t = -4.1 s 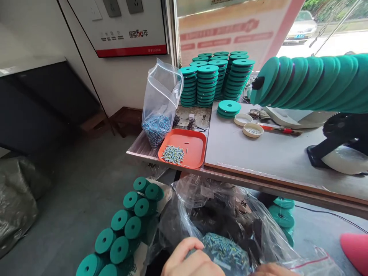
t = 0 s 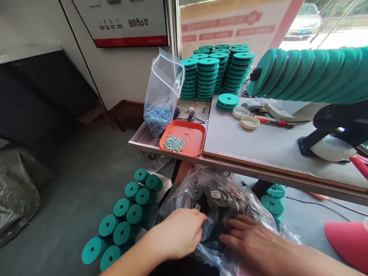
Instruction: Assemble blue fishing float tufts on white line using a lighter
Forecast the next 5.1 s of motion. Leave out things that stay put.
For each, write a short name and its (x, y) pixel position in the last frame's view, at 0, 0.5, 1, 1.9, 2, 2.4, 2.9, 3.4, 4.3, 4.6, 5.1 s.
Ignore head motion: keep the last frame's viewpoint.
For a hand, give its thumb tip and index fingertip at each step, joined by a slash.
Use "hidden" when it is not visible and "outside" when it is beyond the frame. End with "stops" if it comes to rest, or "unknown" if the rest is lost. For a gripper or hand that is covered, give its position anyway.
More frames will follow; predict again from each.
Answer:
large clear plastic bag: (216, 215) (221, 218) (223, 219) (231, 222) (231, 223) (177, 207) stops
small zip bag of silver beads: hidden hidden hidden (239, 203) (238, 200) (224, 209) (220, 210) (228, 213) (223, 200) (221, 182) (213, 162)
left hand: (203, 229)/(210, 224) (209, 243)/(201, 225) (203, 267)/(213, 256) (239, 199)/(239, 200) (236, 187)/(237, 190) (239, 194)/(221, 184) (232, 195)/(230, 201) (233, 192)/(228, 206) (235, 239)/(245, 198) (235, 179)/(229, 172) (216, 151)/(216, 147)
right hand: (236, 257)/(220, 246) (239, 264)/(243, 270) (254, 269)/(251, 272) (241, 252)/(240, 257) (242, 250)/(241, 257) (223, 195)/(237, 203) (234, 193)/(239, 200) (221, 210)/(234, 207) (225, 177)/(232, 178) (208, 161)/(217, 168) (192, 149)/(198, 151)

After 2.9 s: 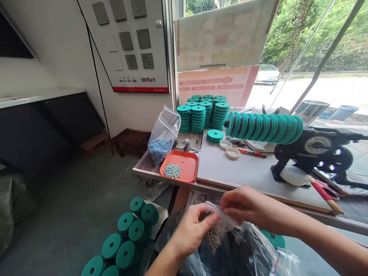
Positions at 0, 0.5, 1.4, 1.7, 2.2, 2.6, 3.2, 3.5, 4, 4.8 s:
small zip bag of silver beads: (214, 230) (220, 232) (213, 218) (213, 204) (208, 187) (206, 187) (204, 187) (206, 189) (195, 192) (210, 208)
left hand: (221, 213)/(222, 222) (222, 212)/(222, 228) (222, 247)/(232, 217) (223, 200)/(219, 195) (209, 178)/(209, 174) (207, 177)/(207, 174) (208, 177)/(207, 173) (212, 180)/(210, 177) (212, 199)/(209, 192) (223, 223)/(228, 208)
right hand: (224, 214)/(229, 220) (213, 228)/(226, 228) (215, 199)/(218, 198) (202, 185)/(210, 192) (190, 175)/(195, 177) (189, 175)/(193, 177) (188, 175)/(193, 178) (190, 175)/(195, 178) (196, 183)/(201, 191) (221, 194)/(223, 203)

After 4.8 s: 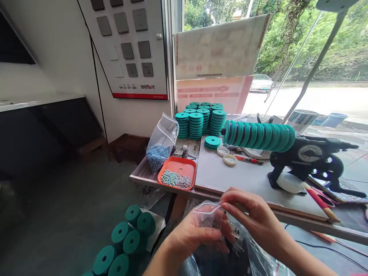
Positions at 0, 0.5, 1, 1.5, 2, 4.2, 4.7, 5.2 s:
large clear plastic bag: (224, 257) (224, 257) (224, 257) (224, 257) (224, 257) (222, 248) stops
small zip bag of silver beads: (209, 219) (215, 224) (219, 222) (218, 230) (229, 197) hidden hidden hidden
left hand: (222, 234)/(227, 218) (215, 213)/(219, 217) (217, 210)/(221, 218) (210, 215)/(216, 226) (191, 194)/(190, 201) outside/(218, 269) outside outside
right hand: (220, 203)/(222, 212) (223, 209)/(224, 218) (223, 211)/(225, 218) (221, 220)/(230, 231) (236, 178)/(237, 188) unknown

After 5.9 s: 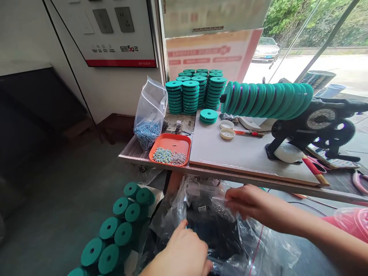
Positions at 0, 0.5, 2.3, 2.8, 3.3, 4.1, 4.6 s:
large clear plastic bag: (216, 226) (218, 226) (209, 226) (210, 231) (206, 232) (211, 232) (214, 231)
zip bag of blue-stemmed grey tufts: hidden hidden hidden hidden (208, 260) (190, 218) (187, 203)
left hand: (210, 266)/(201, 260) (210, 234)/(208, 214) (205, 246)/(207, 233) (211, 264)/(211, 257) (215, 275)/(214, 254) (179, 219)/(183, 203) (176, 199)/(176, 184)

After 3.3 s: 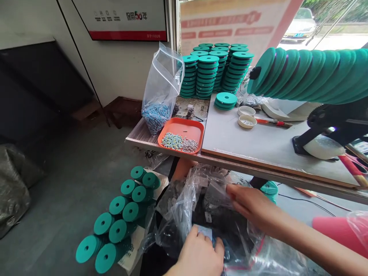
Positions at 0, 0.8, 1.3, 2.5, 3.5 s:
large clear plastic bag: (213, 219) (219, 220) (225, 221) (217, 213) (216, 215)
zip bag of blue-stemmed grey tufts: (212, 244) (196, 205) (197, 190) (160, 175) (159, 178)
crumpled zip bag of blue tufts: hidden hidden hidden (244, 237) (241, 213)
left hand: (219, 258)/(218, 239) (185, 204)/(189, 190) (185, 185)/(185, 170) (163, 180)/(149, 157) (161, 183)/(147, 160)

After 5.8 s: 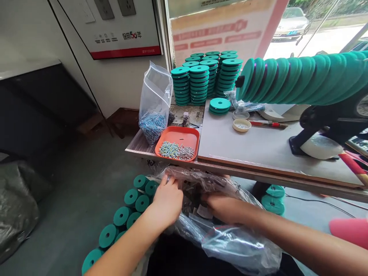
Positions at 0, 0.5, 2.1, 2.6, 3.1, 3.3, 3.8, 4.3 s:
large clear plastic bag: (216, 219) (210, 220) (213, 215) (208, 221) (208, 213) (210, 215) (211, 239) (211, 239)
labelled zip bag of dark pellets: hidden hidden hidden hidden hidden hidden (197, 181) (221, 155)
left hand: (179, 198)/(182, 193) (180, 188)/(188, 183) (183, 217)/(183, 216) (173, 220)/(170, 216) (175, 216)/(185, 211) (184, 208)/(196, 205) (192, 219)/(207, 185) (224, 160)/(220, 153)
right hand: (213, 210)/(203, 210) (194, 203)/(192, 202) (206, 209)/(197, 209) (187, 209)/(179, 205) (192, 230)/(194, 231) (197, 226)/(198, 229) (203, 147)/(209, 162) (219, 121)/(220, 126)

